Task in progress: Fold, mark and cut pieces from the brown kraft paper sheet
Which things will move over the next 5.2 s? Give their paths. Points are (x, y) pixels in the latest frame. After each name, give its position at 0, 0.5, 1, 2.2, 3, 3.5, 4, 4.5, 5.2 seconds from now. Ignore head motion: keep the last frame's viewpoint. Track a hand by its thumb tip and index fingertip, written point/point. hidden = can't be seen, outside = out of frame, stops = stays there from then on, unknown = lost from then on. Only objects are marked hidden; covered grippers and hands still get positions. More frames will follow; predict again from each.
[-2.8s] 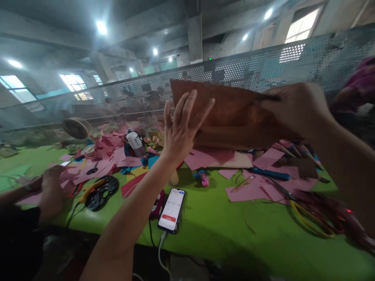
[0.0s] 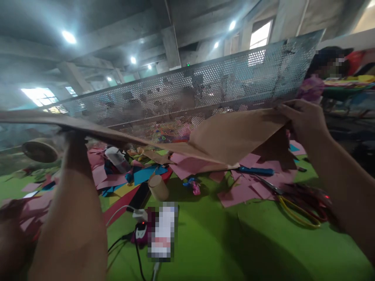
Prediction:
brown kraft paper sheet: (196, 144) (170, 166) (187, 173) (210, 145) (221, 154) (255, 148) (253, 182) (249, 194) (254, 202)
right hand: (274, 110)/(276, 110) (228, 172)/(223, 156) (232, 149)/(223, 145) (256, 121)/(246, 116) (263, 157)/(250, 152) unknown

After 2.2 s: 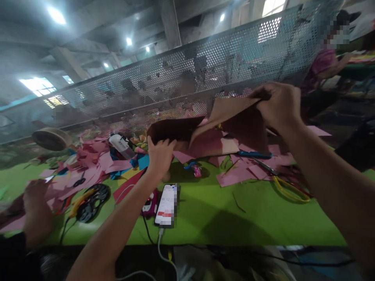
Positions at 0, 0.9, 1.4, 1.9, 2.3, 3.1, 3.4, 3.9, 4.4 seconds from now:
brown kraft paper sheet: (208, 129) (217, 137) (251, 130) (246, 161) (243, 174) (248, 181) (235, 178) (230, 181) (226, 177)
left hand: (170, 148)/(179, 141) (142, 132)/(150, 127) (152, 114)/(157, 113) (183, 146)/(190, 141) (179, 156)/(182, 149) (206, 192)/(203, 177) (199, 181)/(197, 170) (203, 187)/(204, 175) (205, 225)/(210, 197)
right hand: (255, 102)/(245, 98) (255, 135)/(244, 133) unknown

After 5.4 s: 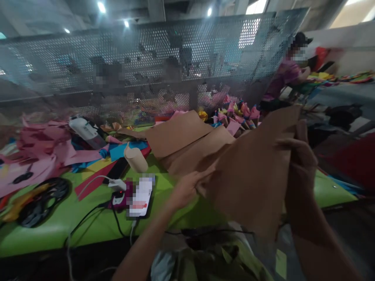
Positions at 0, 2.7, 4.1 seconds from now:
brown kraft paper sheet: (223, 160) (194, 160) (203, 162)
left hand: (194, 189)/(212, 170) (244, 199)/(238, 192) (182, 168)/(183, 166)

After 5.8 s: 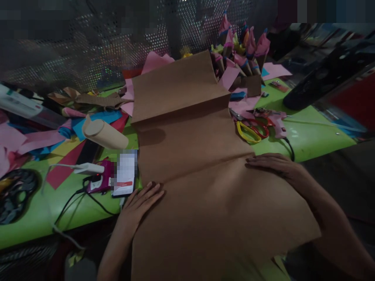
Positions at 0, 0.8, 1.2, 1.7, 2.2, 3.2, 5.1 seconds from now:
brown kraft paper sheet: (196, 168) (192, 128) (190, 128) (188, 129) (185, 130) (185, 136) (196, 129)
left hand: (147, 205)/(163, 192) (150, 179)/(151, 184) (153, 178)/(149, 184) (154, 179)/(143, 168) (152, 182)/(155, 164) (183, 181)/(197, 166) (171, 182)/(159, 164)
right hand: (262, 170)/(247, 165) (255, 156)/(255, 154) (256, 153)/(255, 148) (258, 156)/(250, 152) (255, 158)/(242, 155) (267, 125)/(262, 118) unknown

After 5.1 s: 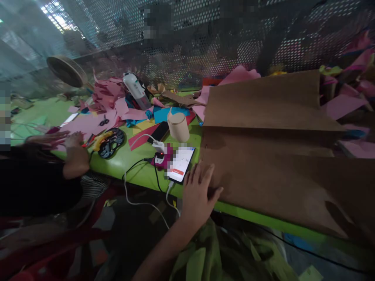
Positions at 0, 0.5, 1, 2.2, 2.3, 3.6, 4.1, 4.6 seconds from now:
brown kraft paper sheet: (275, 148) (270, 149) (268, 151) (263, 142) (266, 144) (263, 143) (276, 141) (275, 143)
left hand: (219, 188)/(213, 165) (205, 195)/(195, 168) (201, 198)/(199, 179) (205, 175)/(207, 158) (206, 174)/(205, 156) (200, 181)/(201, 172) (204, 180)/(193, 169) (203, 181)/(198, 184)

